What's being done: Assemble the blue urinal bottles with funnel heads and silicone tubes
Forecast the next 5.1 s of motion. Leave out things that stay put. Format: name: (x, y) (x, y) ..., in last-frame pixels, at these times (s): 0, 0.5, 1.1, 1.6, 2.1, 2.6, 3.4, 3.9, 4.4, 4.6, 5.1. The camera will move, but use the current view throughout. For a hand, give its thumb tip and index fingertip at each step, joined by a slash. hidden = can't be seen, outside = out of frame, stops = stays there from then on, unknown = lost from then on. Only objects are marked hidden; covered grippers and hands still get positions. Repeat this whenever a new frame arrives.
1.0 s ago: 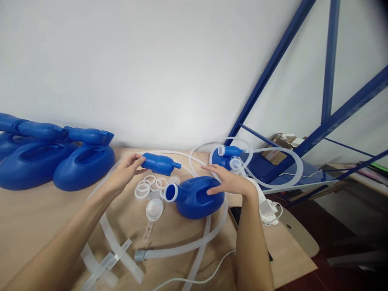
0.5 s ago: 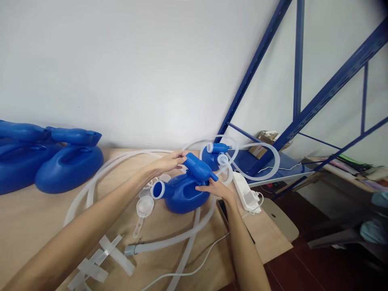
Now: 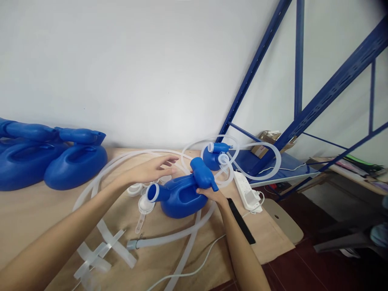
left hand: (178, 172)/(179, 162) (156, 196)/(152, 200) (157, 198)/(150, 198) (155, 198)/(150, 202) (155, 201)/(150, 203) (154, 202)/(150, 203) (152, 203)/(149, 204) (149, 205)/(149, 206) (148, 204)/(150, 210) (147, 205)/(150, 211) (147, 202)/(151, 207)

